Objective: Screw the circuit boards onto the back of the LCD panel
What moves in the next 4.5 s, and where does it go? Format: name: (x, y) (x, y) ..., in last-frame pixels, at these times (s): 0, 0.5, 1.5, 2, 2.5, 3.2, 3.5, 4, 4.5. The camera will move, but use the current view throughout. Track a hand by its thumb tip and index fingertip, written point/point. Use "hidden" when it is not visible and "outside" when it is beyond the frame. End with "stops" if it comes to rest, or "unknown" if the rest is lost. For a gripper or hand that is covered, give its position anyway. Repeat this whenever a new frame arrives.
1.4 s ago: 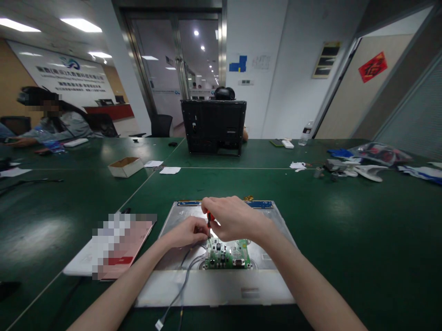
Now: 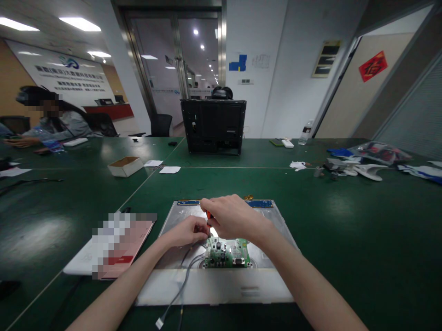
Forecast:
right hand: (210, 223)/(207, 214) (201, 216)/(206, 215) (207, 218)/(206, 211) (200, 218)/(207, 214) (201, 224)/(205, 211) (202, 220)/(204, 210) (203, 215)/(206, 211) (202, 216)/(208, 211) (200, 218)/(206, 211)

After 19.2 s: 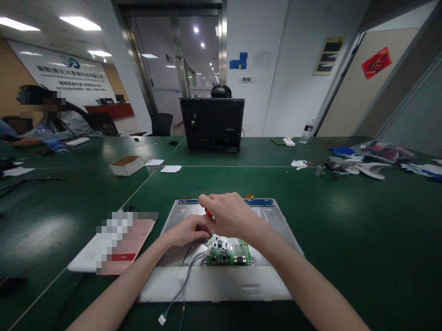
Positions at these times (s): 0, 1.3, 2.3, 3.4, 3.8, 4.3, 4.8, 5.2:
orange-handled screwdriver: (209, 215) (209, 215) (209, 215) (217, 203) (217, 203) (220, 202) (219, 214) (217, 219)
left hand: (209, 236)/(208, 238) (209, 237)/(209, 237) (209, 237)/(209, 239) (208, 224)/(210, 221) (208, 224)/(208, 226) (203, 243)/(206, 246) (205, 261)/(210, 265) (204, 262)/(213, 266)
right hand: (209, 214)/(207, 208) (207, 216)/(206, 208) (207, 213)/(207, 208) (213, 204)/(216, 197) (214, 203)/(217, 198) (216, 206)/(220, 199) (213, 218)/(217, 209) (209, 224)/(213, 213)

